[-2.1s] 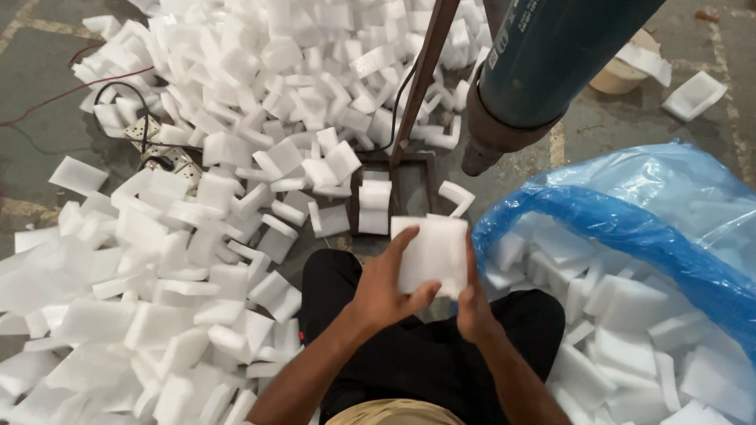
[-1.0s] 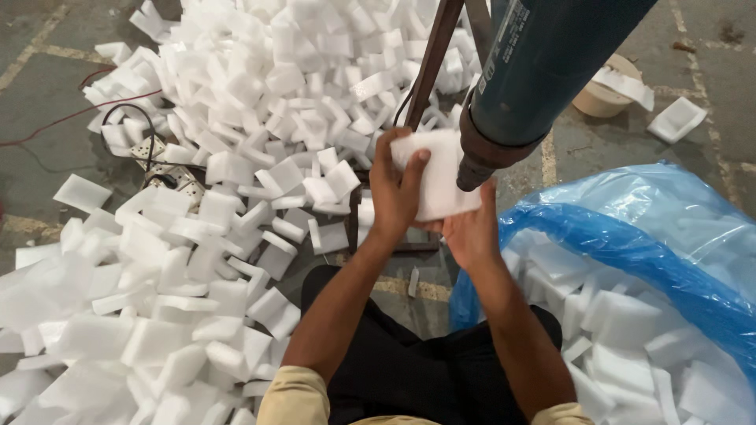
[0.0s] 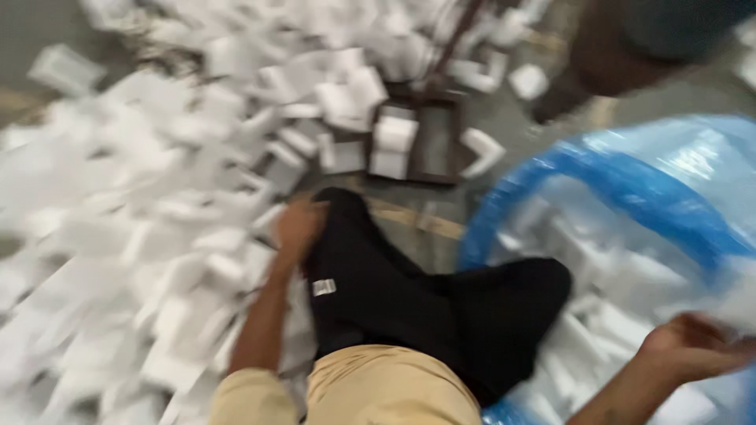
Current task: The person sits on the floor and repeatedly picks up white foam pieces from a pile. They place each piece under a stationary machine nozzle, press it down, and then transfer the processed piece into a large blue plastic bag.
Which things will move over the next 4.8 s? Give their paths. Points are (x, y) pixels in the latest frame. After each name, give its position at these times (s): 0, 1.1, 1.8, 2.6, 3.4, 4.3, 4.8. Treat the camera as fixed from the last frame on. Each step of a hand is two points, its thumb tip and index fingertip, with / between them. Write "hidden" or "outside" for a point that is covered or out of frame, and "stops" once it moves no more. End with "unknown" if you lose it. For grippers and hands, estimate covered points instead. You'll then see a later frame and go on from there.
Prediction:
white L-shaped foam piece: hidden (418, 229) (450, 241) (477, 194) (475, 213) (460, 213) hidden
flat white foam square: hidden (540, 282) (478, 243) (504, 191) (495, 220) (477, 219) hidden
white L-shaped foam piece: hidden hidden (284, 260) (284, 260) (284, 260) (284, 260) (286, 239)
left hand: (329, 204)/(315, 195) (388, 241)/(373, 198) (452, 269)/(431, 213) (477, 223)/(453, 152) (461, 189)/(456, 158) (446, 201)/(438, 170) (325, 229)/(311, 221)
right hand: (705, 308)/(699, 304) (580, 280)/(570, 257) (496, 274)/(488, 227) (516, 217)/(509, 172) (512, 228)/(487, 202) (459, 247)/(496, 206) outside

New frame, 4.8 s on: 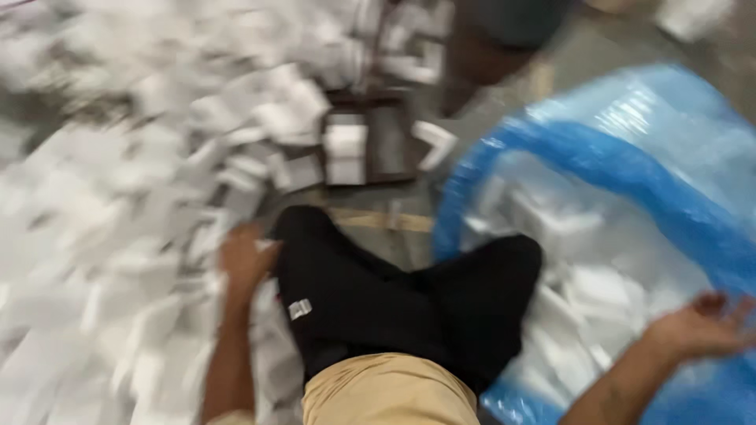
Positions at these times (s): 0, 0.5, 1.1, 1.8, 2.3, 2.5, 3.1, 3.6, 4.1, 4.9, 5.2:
white L-shaped foam piece: (227, 274) (236, 260) (400, 249) (392, 194) (389, 192) (396, 234) (397, 175) (391, 152) (423, 250) hidden hidden
flat white foam square: hidden (574, 231) (436, 252) (445, 172) (427, 189) (431, 237) (434, 176) (434, 157) (447, 244) hidden hidden
white L-shaped foam piece: hidden hidden (216, 279) (216, 279) (216, 279) (216, 279) (216, 279) (216, 279) (216, 279) (266, 266) (282, 258)
left hand: (276, 251)/(260, 247) (239, 274)/(219, 240) (394, 266)/(387, 225) (401, 194)/(381, 147) (411, 226)/(379, 168) (405, 271)/(384, 205) (400, 158)/(375, 130) (399, 139)/(374, 112) (409, 238)/(397, 210) (263, 259)/(237, 249) (278, 260)/(259, 247)
right hand: outside/(751, 296) (553, 240)/(607, 222) (450, 228)/(444, 208) (473, 192)/(441, 171) (435, 216)/(434, 165) (408, 278)/(445, 202) (453, 184)/(427, 163) (447, 166)/(441, 130) (442, 269)/(454, 219) (544, 230)/(582, 223) (541, 234)/(568, 221)

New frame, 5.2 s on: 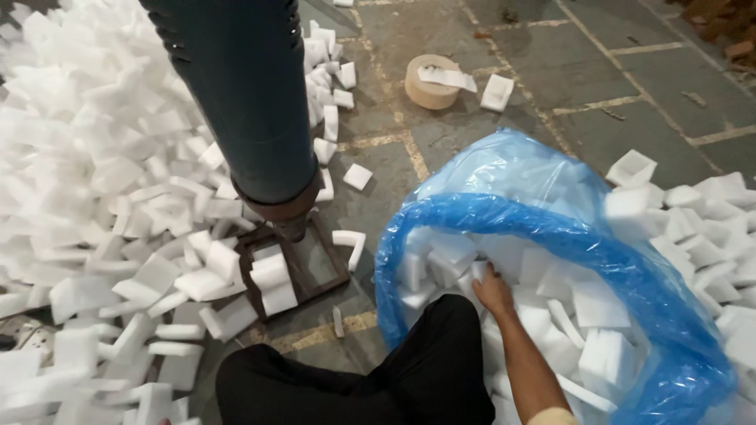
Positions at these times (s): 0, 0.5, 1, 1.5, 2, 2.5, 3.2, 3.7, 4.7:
white L-shaped foam piece: (225, 399) (253, 371) (274, 394) (225, 394) (228, 325) (208, 396) (219, 265) (217, 357) hidden
flat white foam square: (481, 272) (452, 320) (367, 334) (363, 286) (343, 240) (350, 310) (338, 220) (349, 295) hidden
left hand: (228, 400)/(203, 394) (273, 389)/(260, 366) (314, 355)/(309, 325) (333, 327)/(298, 288) (314, 255)/(279, 219) (337, 363)/(287, 301) (287, 213)/(241, 182) (315, 301)/(290, 278) (222, 348)/(210, 339)
right hand: (473, 277)/(490, 257) (480, 314)/(472, 294) (367, 301)/(367, 292) (387, 299)/(363, 276) (358, 230)/(335, 215) (348, 358)/(350, 274) (355, 201)/(317, 201) (343, 343)/(350, 273) (506, 350)/(501, 316)

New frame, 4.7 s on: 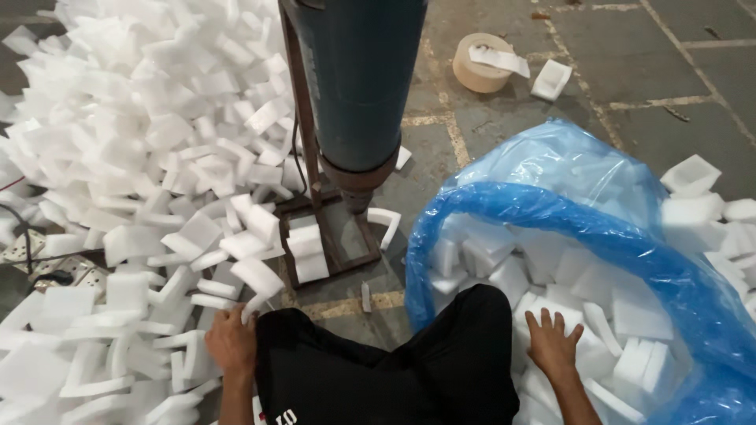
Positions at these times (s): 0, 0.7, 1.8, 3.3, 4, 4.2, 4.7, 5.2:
white L-shaped foam piece: (256, 284) (328, 302) (355, 282) (339, 203) (388, 305) (487, 258) hidden hidden
flat white foam square: (550, 319) (520, 319) (394, 253) (376, 208) (406, 293) (501, 254) hidden hidden
white L-shaped foam piece: hidden (206, 318) (206, 318) (206, 318) (206, 318) (206, 318) (206, 318) (271, 326)
flat white foam square: hidden hidden hidden hidden hidden hidden (550, 321) (543, 297)
left hand: (253, 317)/(241, 307) (323, 317)/(310, 301) (361, 289)/(331, 247) (316, 192)/(289, 162) (366, 306)/(358, 285) (292, 311)/(289, 304) (236, 321)/(201, 308) (279, 339)/(246, 314)
right hand: (531, 347)/(529, 313) (539, 323)/(543, 306) (416, 267)/(390, 244) (392, 191)/(362, 187) (407, 322)/(399, 279) (505, 265)/(500, 255) (525, 334)/(555, 313) (551, 297)/(573, 282)

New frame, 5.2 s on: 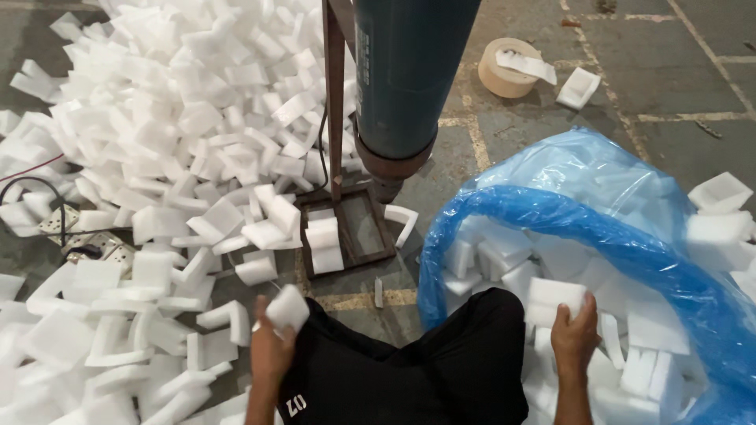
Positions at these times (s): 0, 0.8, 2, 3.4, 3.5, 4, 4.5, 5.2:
white L-shaped foam piece: (285, 311) (337, 319) (343, 307) (359, 297) (383, 305) hidden hidden (586, 296)
flat white foam square: (555, 303) (401, 301) (409, 288) (408, 283) (426, 287) hidden hidden (596, 305)
white L-shaped foam piece: (227, 318) (227, 318) (227, 318) (227, 318) (227, 318) (222, 313) (241, 304) (365, 294)
left hand: (289, 326)/(259, 299) (370, 323)/(345, 285) (387, 322)/(357, 269) (373, 280)/(351, 260) (387, 298)/(377, 278) (260, 317)/(242, 308) (250, 325)/(210, 304) (353, 305)/(339, 290)
right hand: (564, 305)/(588, 290) (413, 287)/(406, 260) (397, 334)/(413, 254) (401, 315)/(412, 266) (429, 309)/(430, 278) (587, 294)/(612, 285) (553, 328)/(589, 307) (609, 312)/(622, 296)

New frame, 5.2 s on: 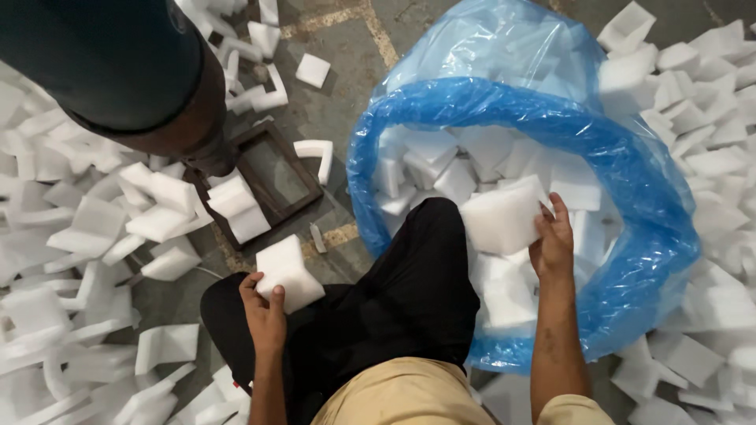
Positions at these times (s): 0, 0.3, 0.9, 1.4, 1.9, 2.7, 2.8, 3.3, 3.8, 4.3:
flat white foam square: (526, 213) (524, 231) hidden hidden hidden hidden hidden hidden hidden hidden
white L-shaped foam piece: (287, 273) (293, 279) (293, 279) (300, 284) (224, 342) (151, 297) (149, 272) (205, 342) (184, 358) (127, 216)
flat white foam square: hidden hidden hidden (477, 237) (331, 274) (304, 188) (295, 171) (313, 265) (306, 281) (266, 165)
left hand: (279, 286)/(261, 273) (285, 290)/(269, 279) (276, 295)/(266, 285) (292, 300)/(272, 274) (292, 320)/(245, 277) (243, 233)/(206, 194) (229, 209)/(199, 172) (313, 302)/(260, 257) (274, 291)/(240, 267) (167, 152)/(148, 137)
right hand: (537, 218)/(549, 196) (542, 212)/(523, 200) (607, 193)/(616, 187) (496, 232)/(493, 216) (332, 247)/(325, 231) (329, 188)/(291, 187) (315, 164)/(275, 161) (320, 300)/(309, 232) (320, 314)/(309, 246) (284, 143)/(247, 141)

